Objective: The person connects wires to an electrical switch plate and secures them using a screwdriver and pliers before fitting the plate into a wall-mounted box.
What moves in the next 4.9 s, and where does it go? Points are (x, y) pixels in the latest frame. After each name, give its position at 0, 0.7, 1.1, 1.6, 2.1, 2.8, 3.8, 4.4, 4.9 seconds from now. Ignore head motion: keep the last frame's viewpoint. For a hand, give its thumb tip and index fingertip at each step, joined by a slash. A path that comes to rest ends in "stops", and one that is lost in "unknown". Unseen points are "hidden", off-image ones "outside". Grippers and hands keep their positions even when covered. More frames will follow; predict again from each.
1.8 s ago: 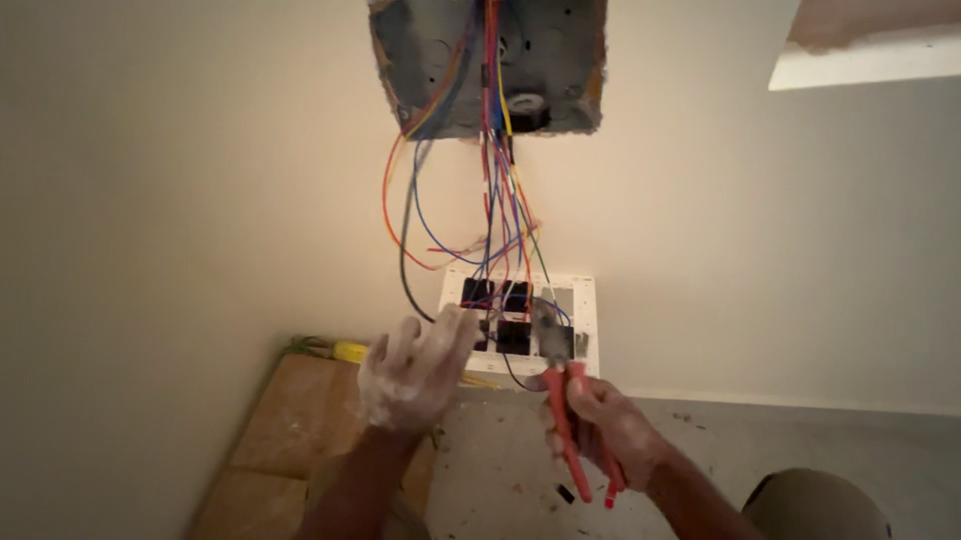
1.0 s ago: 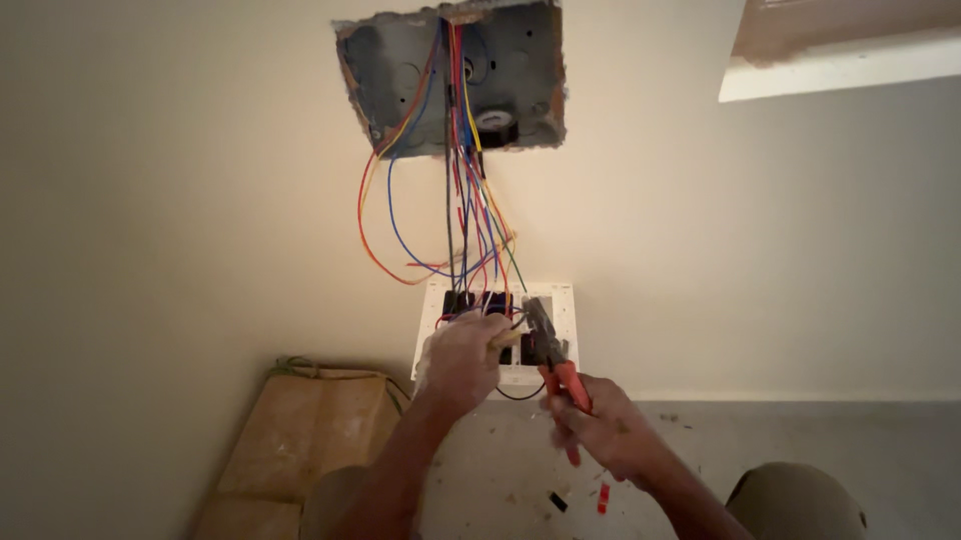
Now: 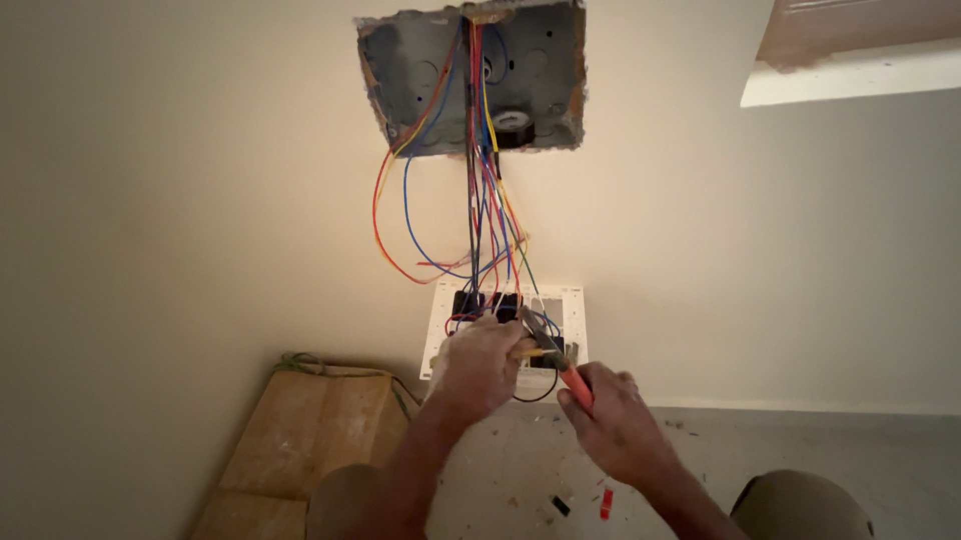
red-handled pliers: (568, 372) (563, 365) (544, 375) (554, 369) (544, 391) (550, 377) (597, 351) (592, 354) (542, 377)
yellow screwdriver: (517, 355) (512, 348) (498, 358) (505, 348) (492, 358) (501, 367) (427, 263) (390, 235) (468, 305)
black wire: (470, 233) (461, 226) (449, 228) (455, 224) (458, 224) (458, 224) (430, 193) (445, 183) (470, 214)
red wire: hidden hidden hidden hidden hidden hidden hidden (448, 188) (485, 232)
left hand: (524, 346)/(519, 341) (524, 337)/(516, 334) (506, 340)/(497, 349) (536, 355)/(507, 338) (506, 353)/(505, 343) (509, 352)/(500, 348) (459, 244)/(440, 255) (453, 225)/(453, 239) (518, 310)/(515, 312)
right hand: (564, 394)/(579, 387) (561, 387)/(572, 401) (533, 404)/(532, 411) (542, 392)/(546, 417) (546, 411)/(537, 429) (548, 393)/(563, 389) (582, 354)/(556, 368) (576, 359)/(563, 391) (536, 398)/(519, 414)

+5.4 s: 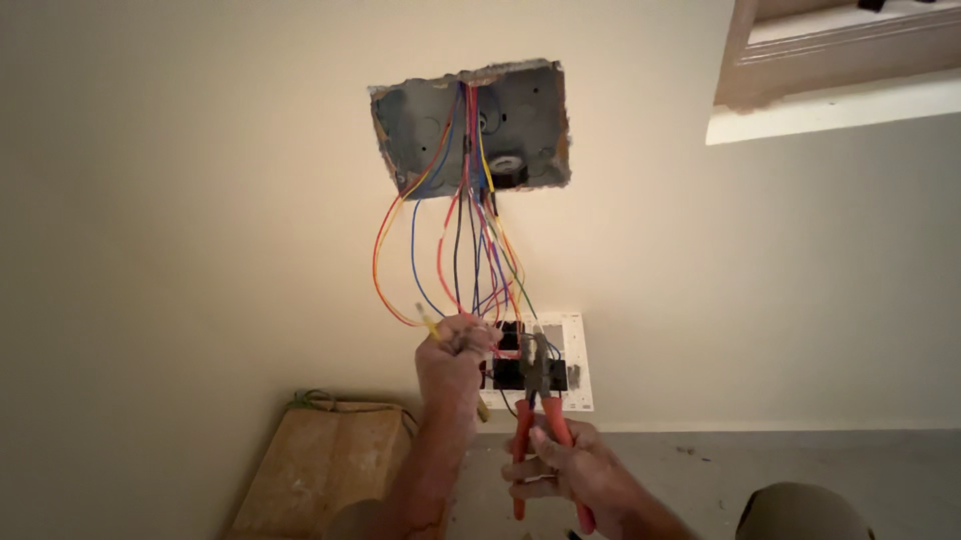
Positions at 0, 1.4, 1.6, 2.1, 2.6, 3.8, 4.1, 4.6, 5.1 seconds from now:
red-handled pliers: (541, 411) (555, 401) (557, 397) (570, 389) (587, 384) (814, 122) (749, 122) (807, 114) (807, 114)
yellow screwdriver: (441, 339) (517, 369) (520, 363) (529, 364) (539, 371) (545, 365) (549, 360) (536, 366) (511, 419)
red wire: (440, 262) (467, 271) (474, 264) (482, 265) (502, 263) (487, 257) (482, 254) (490, 265) (517, 290)
left hand: (480, 328)/(483, 322) (509, 371)/(523, 351) (519, 369)/(524, 355) (527, 362)/(529, 350) (562, 369)/(533, 363) (552, 350)/(556, 335) (552, 353)/(561, 332) (563, 352)/(563, 346) (536, 389)/(519, 381)
right hand: (536, 428)/(518, 436) (546, 429)/(546, 440) (551, 426)/(552, 434) (567, 411)/(586, 418) (587, 404)/(611, 418) (827, 78)/(839, 102) (765, 90)/(768, 127) (585, 360)/(581, 352) (571, 395)/(573, 380)

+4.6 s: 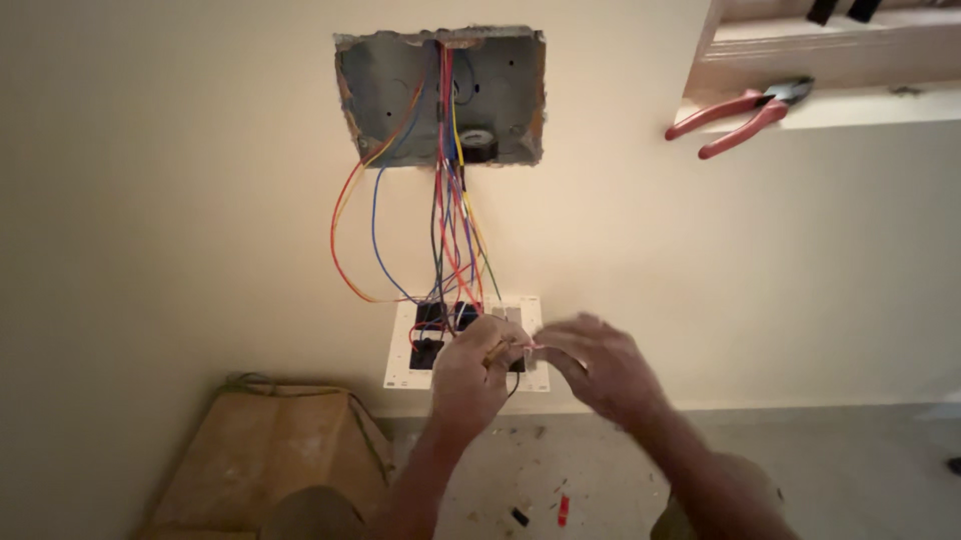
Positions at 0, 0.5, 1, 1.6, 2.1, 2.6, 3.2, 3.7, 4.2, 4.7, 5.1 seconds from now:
yellow screwdriver: (493, 355) (466, 410) (449, 381) (452, 381) (459, 382) (456, 377) (472, 382) (472, 382) (475, 380) (501, 396) (580, 370)
red wire: (447, 252) (473, 279) (464, 275) (467, 279) (469, 280) (466, 282) (466, 280) (473, 278) (476, 281) (452, 282) (454, 256)
left hand: (519, 342)/(520, 335) (492, 379)/(475, 372) (497, 378)/(496, 373) (500, 379)/(501, 373) (504, 377)/(505, 376) (504, 374)/(506, 375) (520, 376)/(521, 372) (516, 373)/(519, 378) (518, 375)/(523, 375) (501, 361)/(502, 356) (532, 398)/(530, 399)
right hand: (540, 349)/(536, 342) (526, 384)/(527, 370) (506, 403)/(505, 398) (520, 393)/(519, 403) (524, 395)/(516, 408) (525, 392)/(528, 388) (535, 381)/(537, 375) (534, 393)/(527, 388) (531, 381)/(531, 380) (525, 408)/(516, 400) (636, 340)/(621, 340)

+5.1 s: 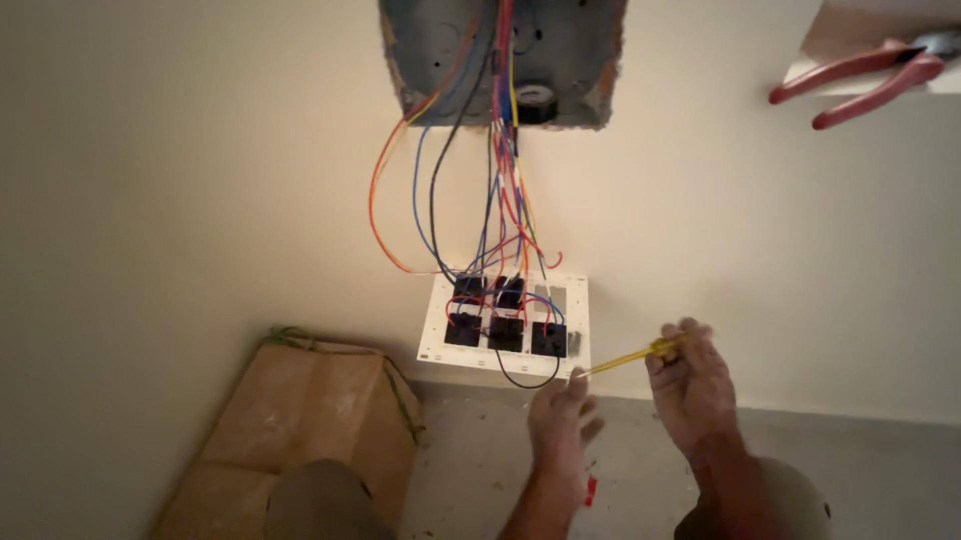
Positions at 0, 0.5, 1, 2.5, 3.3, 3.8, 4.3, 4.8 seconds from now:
yellow screwdriver: (634, 355) (655, 420) (561, 425) (601, 352) (533, 311) stops
white switch plate: (506, 320) (526, 353) (515, 334) (492, 294) (488, 297) (499, 299) (491, 296) (491, 299)
left hand: (577, 379)/(574, 380) (521, 414)/(530, 398) (423, 371)/(463, 356) (500, 341)/(501, 291) stops
right hand: (702, 329)/(684, 327) (648, 324)/(632, 363) (523, 387)/(534, 400) (578, 358)/(591, 361) (522, 307)/(550, 291) (546, 325)/(548, 329) (549, 317)/(583, 325) (541, 315)/(568, 316)

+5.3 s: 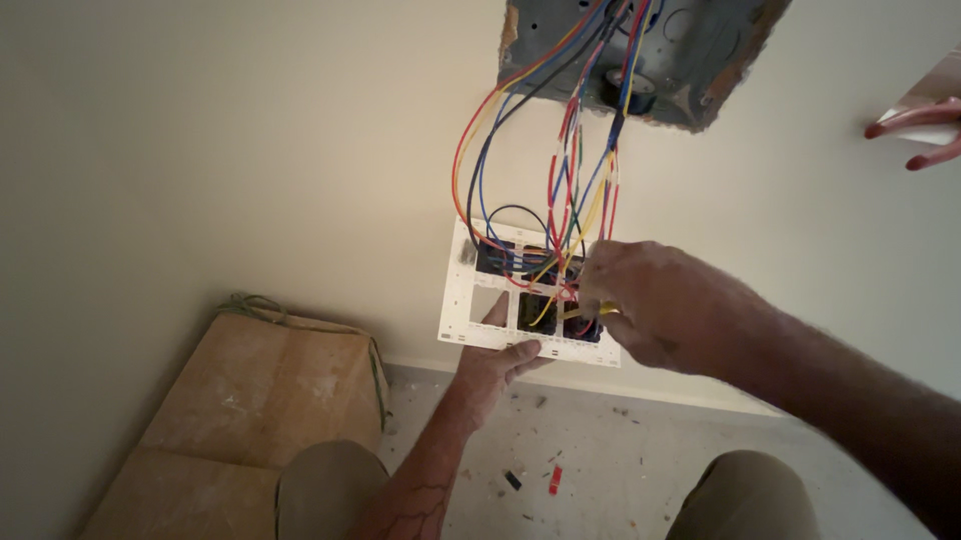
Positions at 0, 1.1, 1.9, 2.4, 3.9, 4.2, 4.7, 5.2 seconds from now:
yellow screwdriver: (595, 310) (615, 328) (581, 334) (627, 316) (589, 295) (589, 299) (601, 298) (598, 299)
right hand: (594, 318)/(582, 311) (657, 361)/(633, 347) (595, 368)/(591, 335) (621, 318)/(626, 310) (583, 310)/(601, 300) (592, 305)/(605, 304) stops

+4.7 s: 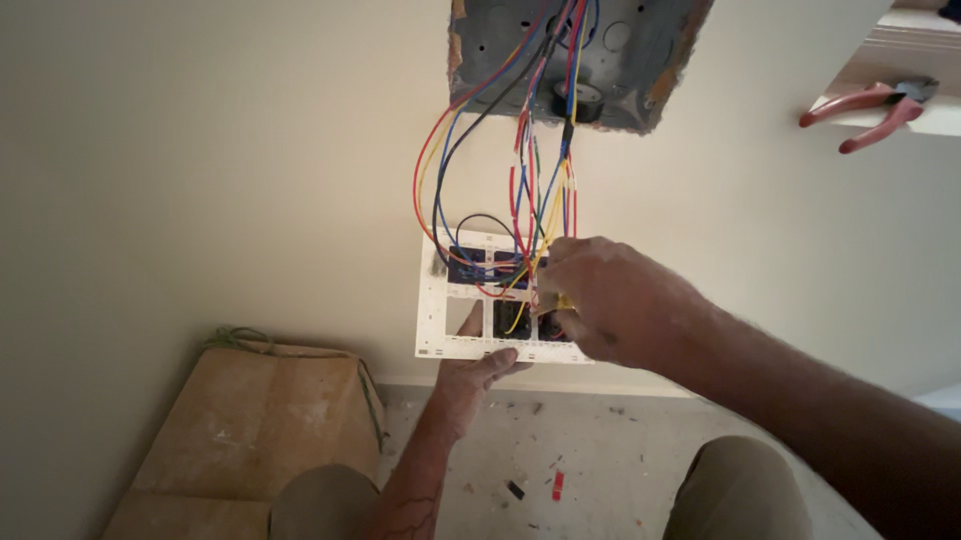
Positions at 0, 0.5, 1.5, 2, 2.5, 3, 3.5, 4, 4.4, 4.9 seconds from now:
yellow screwdriver: (562, 303) (559, 303) (551, 302) (549, 302) (547, 305) (546, 307) (544, 308) (614, 307) (542, 310) (570, 287)
right hand: (553, 311)/(558, 303) (552, 306)/(563, 305) (549, 311)/(573, 307) (545, 308)/(582, 303) (541, 311)/(557, 297) (548, 311)/(555, 296) (544, 309)/(555, 301) (641, 318)/(646, 327) (543, 323)/(543, 302) (559, 305)/(566, 298)

